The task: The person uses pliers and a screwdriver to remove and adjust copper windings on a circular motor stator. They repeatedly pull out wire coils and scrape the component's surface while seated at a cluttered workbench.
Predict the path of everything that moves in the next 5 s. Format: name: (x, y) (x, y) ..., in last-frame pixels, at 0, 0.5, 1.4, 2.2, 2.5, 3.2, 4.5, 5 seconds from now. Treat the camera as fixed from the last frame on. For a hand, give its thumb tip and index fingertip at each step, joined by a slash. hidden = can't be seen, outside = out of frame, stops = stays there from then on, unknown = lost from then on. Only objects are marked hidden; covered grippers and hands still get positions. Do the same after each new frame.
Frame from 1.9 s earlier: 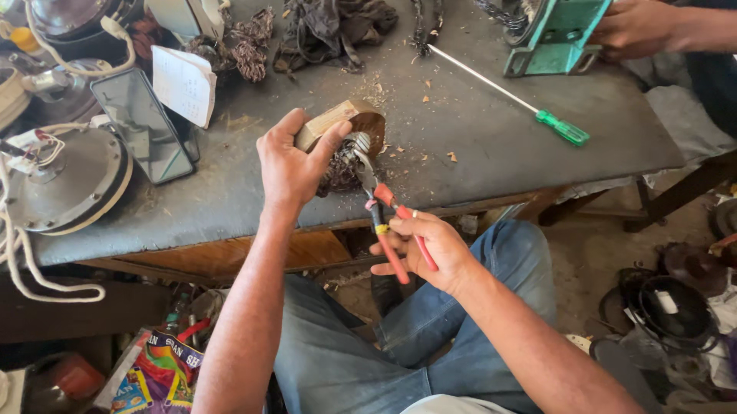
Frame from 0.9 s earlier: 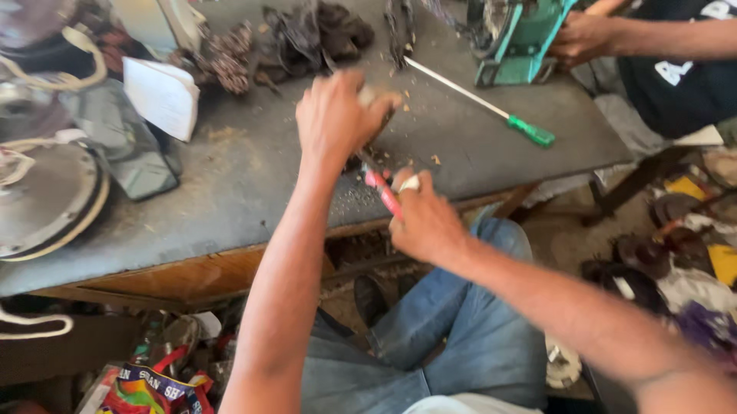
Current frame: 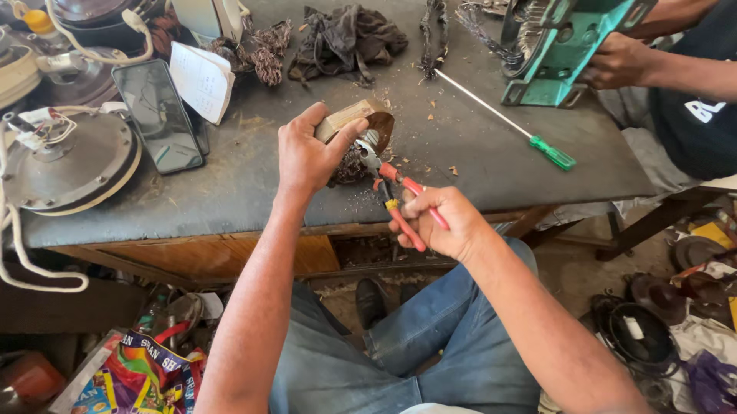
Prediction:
round metal motor stator with copper windings: (356, 138) (357, 135) (363, 128) (363, 136) (365, 138) (372, 141) (371, 129) (375, 125)
red-handled pliers: (390, 187) (388, 187) (380, 179) (393, 206) (399, 205) (396, 224) (395, 199) (393, 184)
left hand: (365, 122)/(328, 135) (367, 113)/(332, 131) (372, 108)/(344, 113) (375, 132)/(336, 137) (376, 132)/(337, 140) (380, 126)/(355, 119) (383, 114)/(344, 129) (393, 108)/(356, 119)
right hand: (409, 203)/(406, 201) (400, 218)/(405, 208) (380, 219)/(381, 200) (425, 228)/(422, 228) (413, 224)/(407, 206) (395, 262)/(407, 253) (406, 216)/(410, 226) (422, 226)/(417, 195)

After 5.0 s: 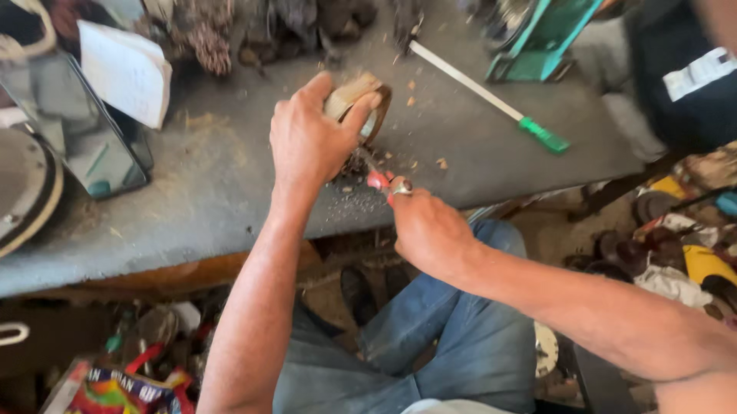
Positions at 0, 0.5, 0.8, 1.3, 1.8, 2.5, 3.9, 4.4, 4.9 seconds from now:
round metal motor stator with copper windings: (355, 118) (348, 128) (356, 129) (357, 131) (359, 127) (325, 121) (353, 124) (348, 122) (365, 142)
red-handled pliers: (378, 181) (396, 202) (413, 167) (419, 166) (408, 173) (372, 153) (399, 195) (384, 194) (385, 217)
left hand: (375, 97)/(332, 112) (363, 121)/(324, 123) (375, 132)/(335, 129) (370, 130)/(332, 125) (372, 127)/(333, 129) (323, 63)/(303, 86) (360, 113)/(321, 118) (352, 107)/(312, 121) (370, 130)/(328, 130)
right hand: (412, 224)/(405, 191) (410, 242)/(397, 215) (436, 208)/(431, 192) (431, 170)/(437, 174) (417, 175)/(421, 183) (396, 163)/(390, 139) (442, 218)/(431, 217) (390, 221)/(397, 208) (395, 251)/(397, 242)

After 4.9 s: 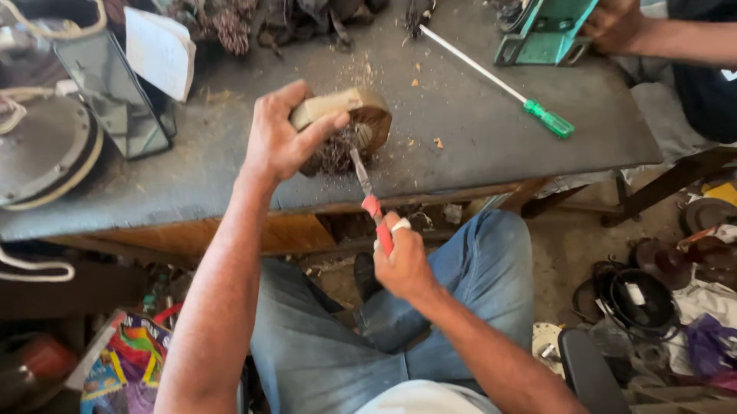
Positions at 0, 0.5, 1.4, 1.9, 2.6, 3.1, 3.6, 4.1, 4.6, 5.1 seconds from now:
round metal motor stator with copper windings: (343, 129) (338, 129) (341, 124) (369, 118) (321, 116) (339, 121) (329, 115) (333, 114) (330, 109) (325, 108)
red-handled pliers: (372, 206) (404, 208) (395, 168) (401, 167) (378, 185) (363, 173) (373, 184) (369, 174) (355, 158) (349, 167)
left hand: (346, 117)/(310, 117) (339, 113)/(307, 117) (350, 124)/(313, 125) (386, 116)/(350, 108) (321, 95)/(301, 97) (340, 111)/(306, 112) (332, 102)/(298, 111) (332, 98)/(300, 108) (333, 97)/(299, 103) (329, 92)/(298, 102)
right hand: (380, 240)/(382, 231) (413, 255)/(409, 227) (438, 206)/(432, 180) (442, 202)/(438, 192) (399, 203)/(371, 183) (380, 220)/(375, 201) (388, 200)/(390, 199) (378, 218)/(379, 207) (371, 208)/(368, 180) (353, 215)/(355, 197)

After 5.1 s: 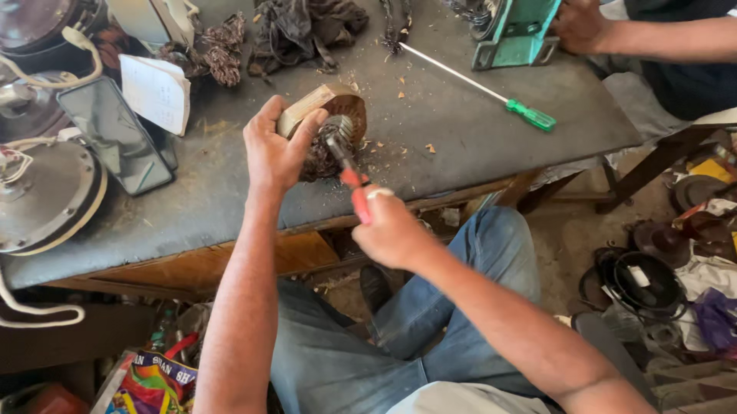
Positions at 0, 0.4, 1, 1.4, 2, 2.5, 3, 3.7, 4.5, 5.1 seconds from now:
round metal motor stator with copper windings: (324, 128) (332, 129) (330, 130) (325, 132) (325, 133) (326, 132) (327, 133) (340, 147) (328, 142) (330, 140)
red-handled pliers: (351, 181) (370, 175) (349, 176) (382, 199) (374, 197) (380, 205) (369, 205) (370, 223) (373, 214) (375, 223)
left hand: (326, 112)/(297, 124) (333, 120)/(299, 132) (330, 119)/(299, 134) (326, 116)/(290, 134) (326, 120)/(295, 137) (329, 123)/(296, 137) (334, 123)/(301, 139) (338, 142)/(310, 144) (331, 131)/(299, 139) (327, 135)/(310, 132)
right hand: (359, 227)/(360, 209) (390, 173)/(383, 176) (363, 222)/(362, 196) (401, 225)/(396, 214) (409, 207)/(385, 193) (414, 216)/(411, 221) (367, 230)/(360, 197) (362, 265)/(366, 235) (393, 215)/(366, 211) (393, 229)/(368, 254)

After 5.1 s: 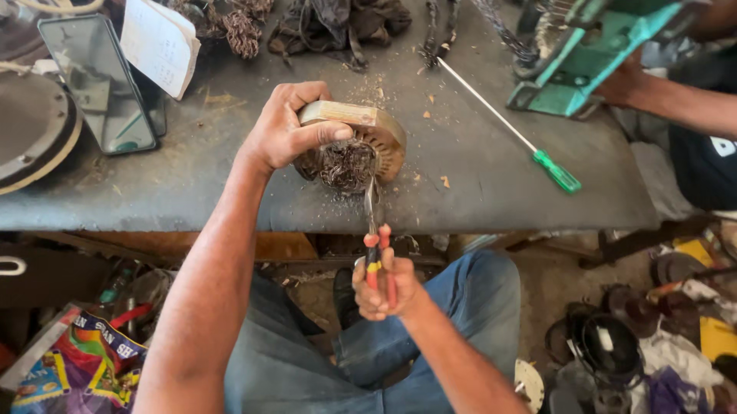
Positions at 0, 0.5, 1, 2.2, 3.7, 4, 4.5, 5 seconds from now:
round metal motor stator with copper windings: (351, 143) (361, 139) (356, 139) (353, 131) (363, 132) (366, 133) (349, 115) (359, 128)
red-handled pliers: (375, 240) (358, 230) (384, 218) (386, 208) (377, 185) (383, 185) (375, 186) (382, 198)
left hand: (349, 138)/(330, 127) (369, 128)/(334, 128) (371, 134)/(331, 130) (364, 121)/(324, 122) (368, 125)/(329, 123) (375, 132)/(338, 128) (344, 83)/(324, 91) (363, 124)/(329, 115)
right hand: (394, 250)/(360, 272) (342, 245)/(322, 257) (381, 237)/(386, 233) (404, 214)/(392, 209) (371, 221)/(380, 201) (377, 214)/(379, 193) (384, 244)/(381, 219) (379, 255)/(373, 212)

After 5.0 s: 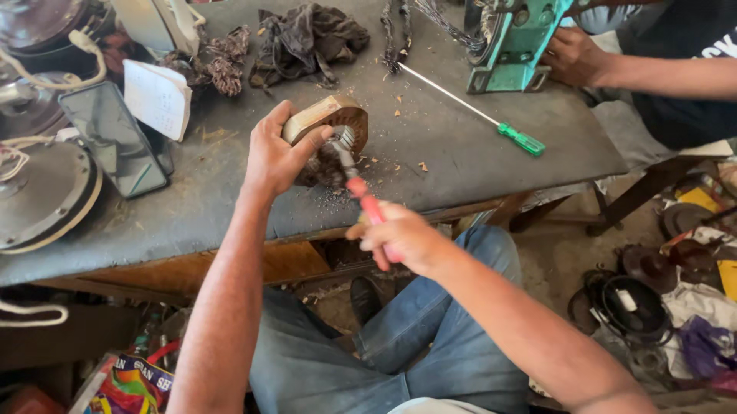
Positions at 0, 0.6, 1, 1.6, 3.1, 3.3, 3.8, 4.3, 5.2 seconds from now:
round metal motor stator with copper windings: (328, 137) (324, 141) (325, 140) (316, 139) (315, 143) (314, 145) (331, 143) (323, 142) (321, 141)
red-handled pliers: (362, 194) (397, 190) (392, 183) (394, 168) (396, 212) (394, 216) (391, 203) (365, 216) (369, 189)
left hand: (331, 132)/(300, 131) (308, 148)/(315, 141) (310, 149)/(316, 138) (307, 148)/(310, 139) (323, 108)/(314, 109) (330, 111)/(317, 104) (364, 128)/(339, 110) (335, 111)/(316, 101) (317, 90)/(307, 107)
right hand: (369, 245)/(357, 210) (420, 238)/(411, 208) (422, 222)/(423, 209) (433, 206)/(414, 180) (412, 255)/(410, 247) (411, 252)/(407, 243) (411, 231)/(415, 224) (385, 236)/(378, 223) (381, 225)/(382, 227)

